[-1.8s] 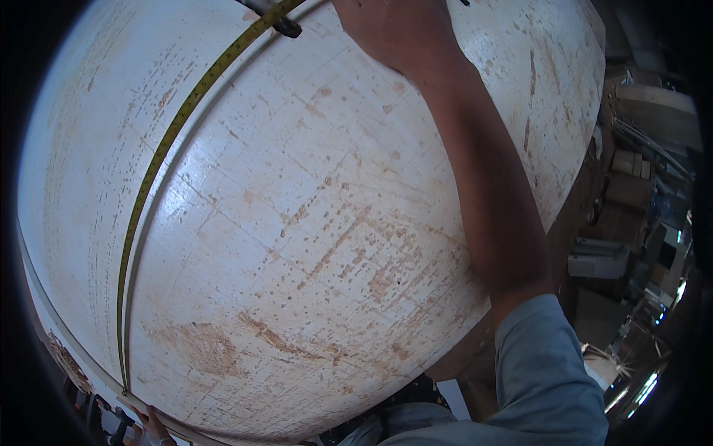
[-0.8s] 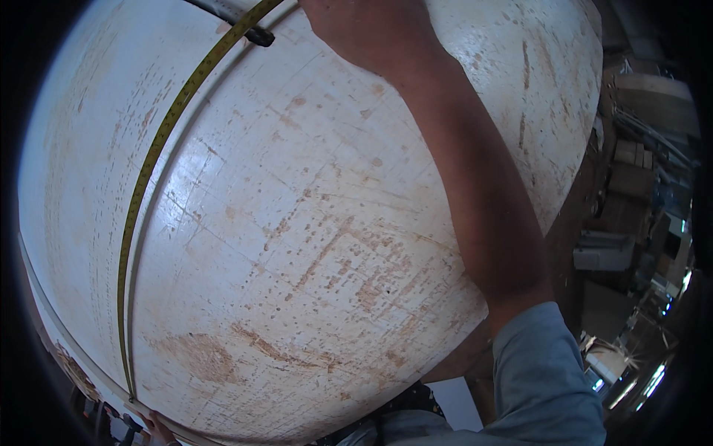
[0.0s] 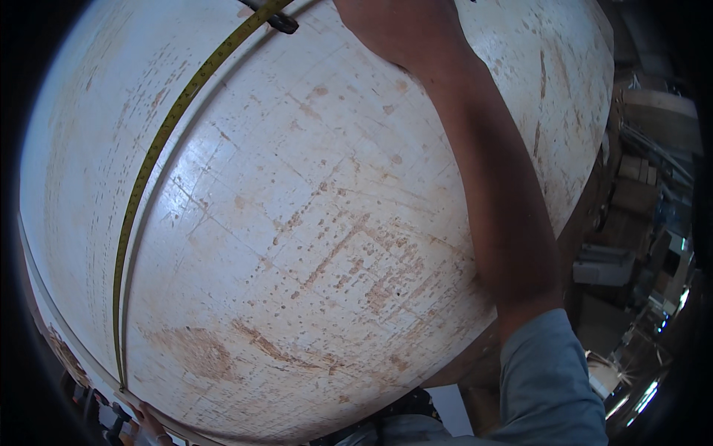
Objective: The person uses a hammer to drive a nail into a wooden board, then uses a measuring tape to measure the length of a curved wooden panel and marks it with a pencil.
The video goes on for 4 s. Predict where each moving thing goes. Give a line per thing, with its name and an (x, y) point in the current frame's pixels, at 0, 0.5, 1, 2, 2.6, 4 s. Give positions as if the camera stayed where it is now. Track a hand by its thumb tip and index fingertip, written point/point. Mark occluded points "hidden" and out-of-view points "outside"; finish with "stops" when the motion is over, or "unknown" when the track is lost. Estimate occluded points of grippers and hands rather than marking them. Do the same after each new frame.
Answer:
yellow tape measure: hidden hidden (417, 5) (149, 422) (139, 415) (139, 415)
left hand: (138, 401)/(128, 399) (139, 403)/(129, 401) (147, 394)/(137, 395) (138, 381)/(124, 386) (137, 379)/(126, 378) (143, 385)/(130, 393)
right hand: outside outside (410, 6)/outside (157, 436)/(144, 427) (222, 445)/(218, 437) outside

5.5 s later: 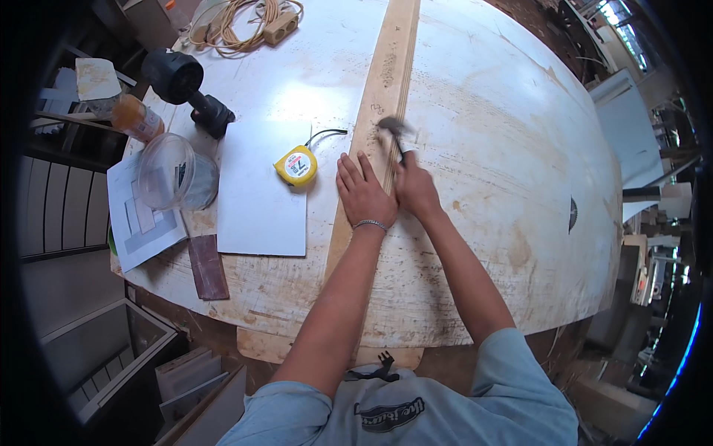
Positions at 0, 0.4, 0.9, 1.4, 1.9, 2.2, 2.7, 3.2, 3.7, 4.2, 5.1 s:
yellow tape measure: (296, 166) (296, 166) (296, 166) (296, 166) (296, 166) (296, 166) (322, 192) (443, 365) (574, 262) hidden hidden
claw hammer with black handle: (402, 151) (405, 149) (414, 291) (379, 304) (384, 310) (364, 281) (294, 275) stops
left hand: (394, 184)/(358, 152) (394, 187)/(359, 154) (368, 182)/(359, 152) unknown
right hand: (397, 164)/(406, 161) (399, 146)/(406, 152) (407, 298)/(410, 294) (376, 317)/(383, 314) (374, 320)/(384, 316) (363, 307)/(371, 287) (331, 320)/(343, 292) (438, 375)/(436, 353) (567, 265)/(571, 253) (582, 233)/(583, 230) (584, 233)/(585, 229)

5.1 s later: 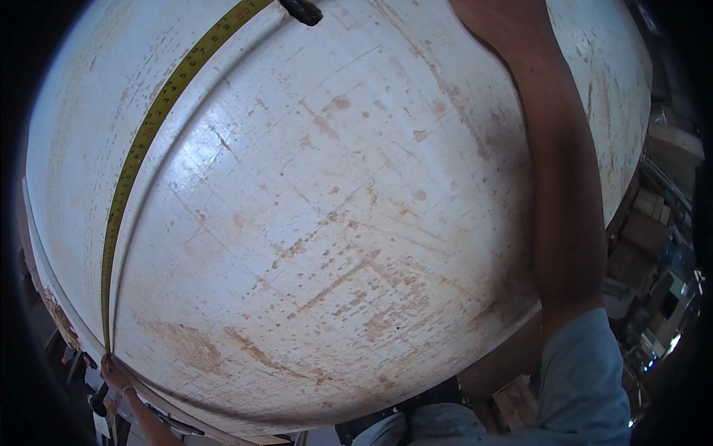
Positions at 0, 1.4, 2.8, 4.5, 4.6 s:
left hand: (107, 358)/(105, 353) (159, 398)/(155, 391) (421, 397)/(423, 389) outside outside
right hand: outside (505, 165)/(511, 78) (196, 437)/(189, 438) outside outside

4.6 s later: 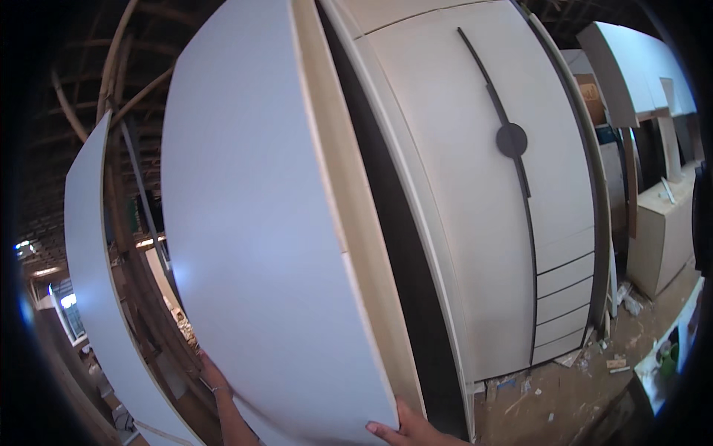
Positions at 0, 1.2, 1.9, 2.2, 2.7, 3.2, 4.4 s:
long panel with white and bare plywood faces: (359, 223) (443, 272) (489, 397) (509, 424) (562, 355) (568, 226) (600, 175)
large white laminated board: (256, 234) (269, 270) (251, 391) (260, 409) (241, 371) (259, 271) (245, 231)
left hand: (202, 349)/(212, 347) (182, 357)/(193, 354) (173, 351)/(173, 347) (167, 346)/(165, 340) (173, 348)/(178, 344) (181, 357)/(194, 355) (429, 347)/(398, 332)
right hand: (372, 424)/(371, 402) (490, 395)/(495, 382) (643, 358)/(645, 337) unknown

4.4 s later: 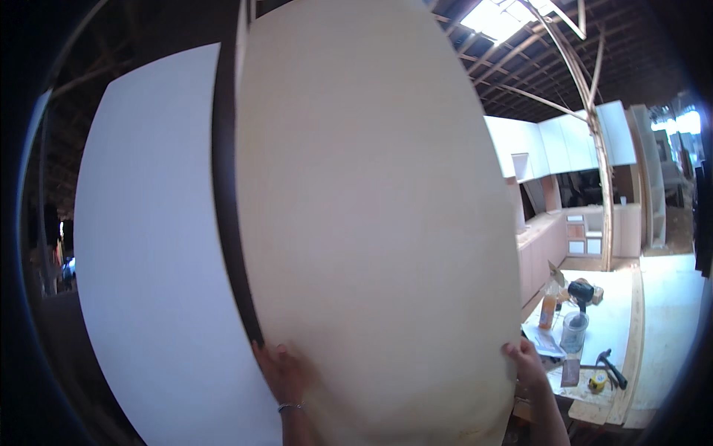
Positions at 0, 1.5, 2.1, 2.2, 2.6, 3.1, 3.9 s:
left hand: (280, 343)/(258, 340) (595, 239)/(563, 232) unknown

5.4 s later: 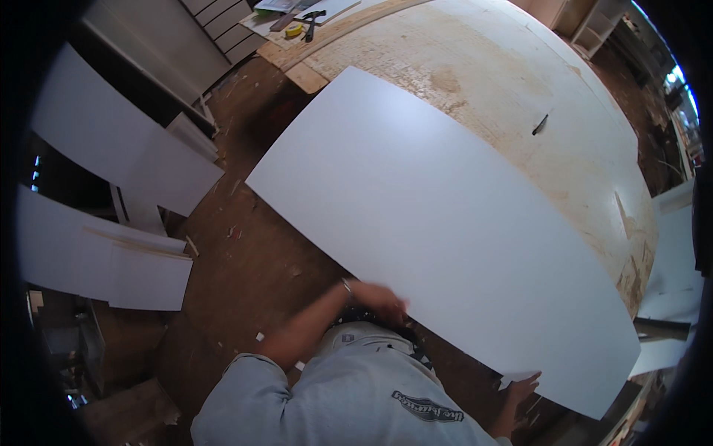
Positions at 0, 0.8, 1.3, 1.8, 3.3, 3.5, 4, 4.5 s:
long panel with white and bare plywood faces: (446, 229) (487, 253) (479, 271) (457, 281) (435, 259) stops
reddish-brown sanding block: (282, 22) (282, 22) (282, 22) (282, 22) (288, 19) (286, 19) (279, 24) (311, 150)
left hand: (401, 303)/(400, 310) (284, 199)/(268, 198) (299, 254)/(297, 262) (294, 256)/(299, 263) (292, 33)/(290, 21) (288, 31)/(290, 22) (290, 24)/(302, 27) (325, 142)/(334, 149)
right hand: (519, 379)/(542, 371) (519, 361)/(507, 359) (516, 375)/(503, 379) (358, 235)/(383, 231) (262, 177)/(266, 181) (230, 189)/(232, 194) (252, 241)/(254, 242) (323, 321)/(328, 328)

